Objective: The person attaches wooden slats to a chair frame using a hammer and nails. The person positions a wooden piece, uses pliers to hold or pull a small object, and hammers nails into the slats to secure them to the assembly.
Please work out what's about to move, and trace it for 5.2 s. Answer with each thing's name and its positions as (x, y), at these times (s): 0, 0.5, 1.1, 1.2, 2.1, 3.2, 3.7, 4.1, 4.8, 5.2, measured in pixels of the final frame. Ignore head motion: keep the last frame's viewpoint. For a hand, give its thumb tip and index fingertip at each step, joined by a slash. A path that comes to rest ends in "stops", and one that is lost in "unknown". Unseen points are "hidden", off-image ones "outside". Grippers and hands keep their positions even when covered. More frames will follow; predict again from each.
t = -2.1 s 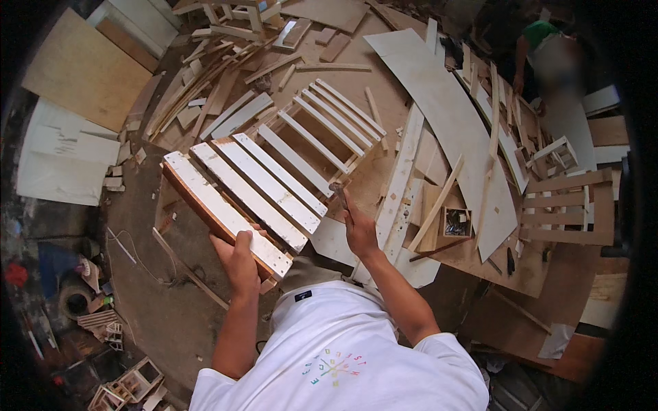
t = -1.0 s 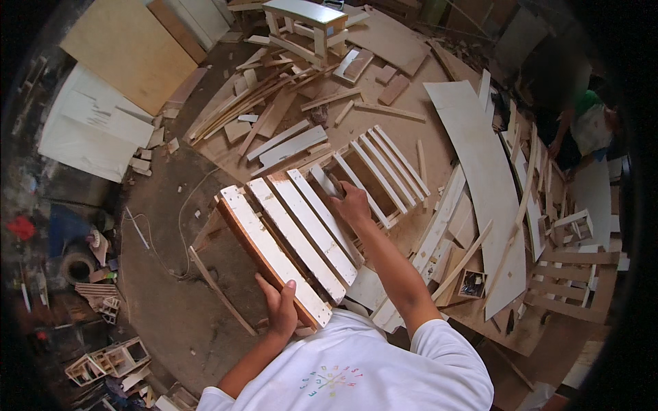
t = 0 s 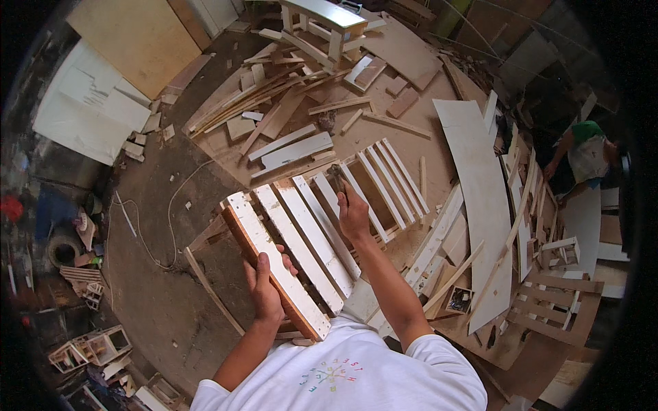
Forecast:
claw hammer: (340, 185) (333, 184) (339, 180) (333, 183) (334, 185) (329, 186) (327, 184) (327, 186) (331, 182) (325, 182)
right hand: (339, 195)/(342, 178) (332, 197)/(332, 177) (327, 194)/(340, 172) (326, 200)/(337, 177) (327, 200)/(336, 185) (333, 197)/(331, 176) (333, 194)/(333, 173) (333, 194)/(333, 173) (332, 193)/(332, 172) (327, 197)/(325, 175)

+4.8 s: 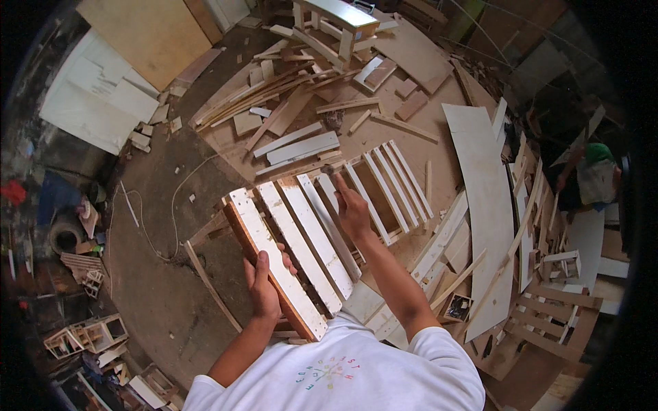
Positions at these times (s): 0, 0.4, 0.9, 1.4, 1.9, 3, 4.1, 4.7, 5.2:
wooden chair with white slats: (321, 233) (321, 234) (321, 235) (324, 228) (327, 229) (342, 214) (351, 215) stops
claw hammer: (335, 183) (329, 182) (331, 185) (329, 184) (383, 264) (379, 225) (393, 288) (382, 284) (388, 296)
left hand: (261, 251)/(271, 246) (261, 251)/(271, 246) (259, 249)/(274, 245) (261, 245)/(279, 243) (284, 254)/(287, 239) (308, 233)/(313, 229) (308, 222)/(314, 212) (308, 240)/(305, 233) (311, 318)/(306, 299)
right hand: (336, 193)/(336, 172) (331, 197)/(330, 175) (335, 199)/(333, 177) (331, 197)/(332, 178) (373, 266)/(378, 268) (371, 238)/(383, 230) (384, 287)/(387, 288) (372, 284)/(375, 286) (377, 297)/(380, 298)

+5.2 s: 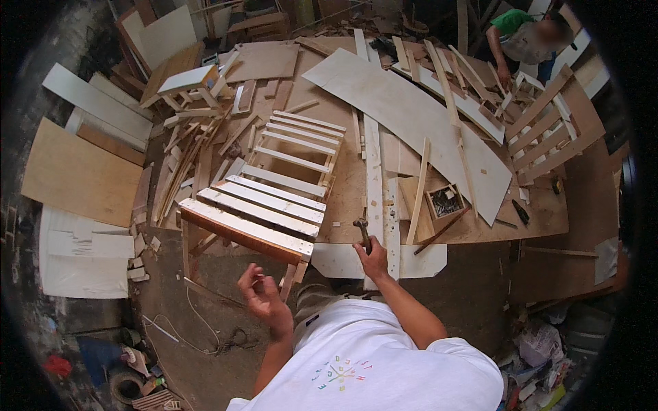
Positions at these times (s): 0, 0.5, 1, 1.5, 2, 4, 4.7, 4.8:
claw hammer: (365, 236) (380, 243) (385, 278) (349, 202) (340, 183) (339, 176) stops
left hand: (268, 277)/(255, 265) (343, 288)/(347, 278) (330, 315)/(337, 303) (305, 202)/(305, 178) (315, 210)/(310, 196) (313, 213)/(308, 202) stops
right hand: (355, 244)/(361, 244) (368, 254)/(371, 254) (370, 287)/(377, 287) (335, 215)/(345, 214) (321, 191)/(338, 193) (311, 189)/(335, 187) stops

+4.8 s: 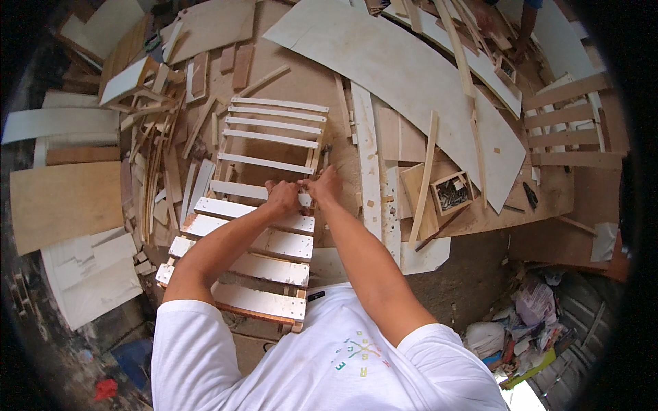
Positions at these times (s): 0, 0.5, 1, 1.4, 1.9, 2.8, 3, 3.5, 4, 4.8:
claw hammer: (327, 160) (326, 161) (327, 161) (328, 161) (322, 157) (287, 160) (318, 166) (336, 174) stops
white wooden slat: (260, 191) (260, 191) (259, 193) (253, 182) (260, 187) (246, 179) (249, 180) (251, 184) (257, 178) (263, 182)
left hand: (306, 213)/(296, 197) (302, 210)/(296, 195) (302, 210)/(295, 194) (286, 194)/(288, 178) (222, 180)/(219, 165) (216, 183)/(211, 166) (214, 180)/(209, 163) (215, 182)/(213, 160) (217, 179)/(218, 160) (218, 177)/(219, 162)
right hand: (299, 181)/(325, 174) (299, 182)/(324, 174) (300, 183)/(325, 173) (302, 179)/(324, 173) (299, 180)/(315, 167) (288, 187)/(292, 167) (311, 188)/(315, 169) (317, 184)/(322, 178) (318, 187)/(327, 182) (317, 192)/(330, 189)

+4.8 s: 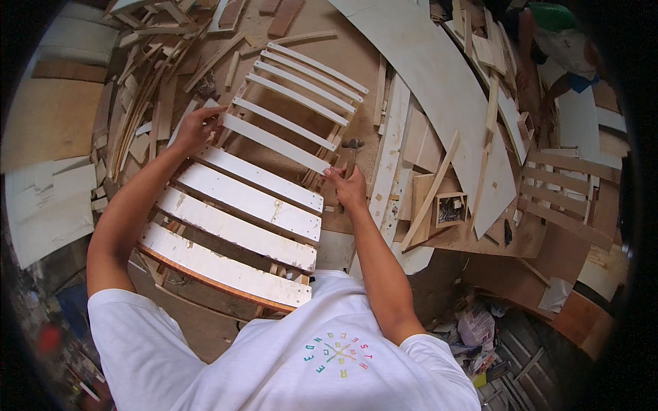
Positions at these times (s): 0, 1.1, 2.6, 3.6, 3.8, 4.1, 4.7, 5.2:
claw hammer: (351, 162) (379, 229) (412, 246) (390, 222) (392, 219) (383, 226) stops
white wooden slat: (277, 145) (354, 171) (347, 248) stops
left hand: (219, 124)/(225, 109) (351, 144)/(347, 82) (362, 235)/(353, 230) stops
right hand: (324, 170)/(337, 170) (377, 234)/(364, 229) (406, 255)/(403, 248) (388, 232)/(392, 213) (388, 231)/(391, 213) (383, 233)/(387, 214) stops

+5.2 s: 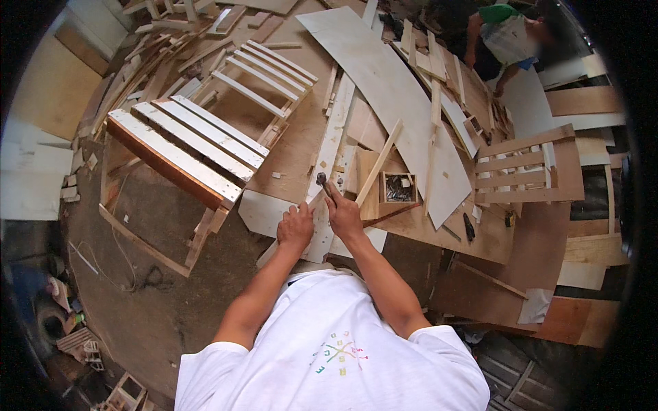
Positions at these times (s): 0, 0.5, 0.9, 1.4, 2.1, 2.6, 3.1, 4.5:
claw hammer: (327, 189) (324, 193) (333, 195) (342, 190) (259, 115) (279, 103) (297, 126) (291, 132)
white wooden slat: (293, 228) (292, 229) (291, 226) (299, 135) (214, 48) (227, 82) (240, 112) (240, 111)
left hand: (311, 212)/(302, 213) (312, 211)/(302, 212) (312, 209)/(302, 211) (287, 118)/(305, 107) (182, 25)/(196, 25) (207, 62)/(213, 70) (198, 89)/(201, 89) (198, 94)/(205, 83)
right hand: (328, 196)/(330, 178) (325, 203)/(328, 181) (332, 205)/(337, 189) (308, 213)/(330, 189) (230, 123)/(260, 99) (251, 120)/(274, 107) (275, 137)/(290, 128) (277, 143)/(290, 133)

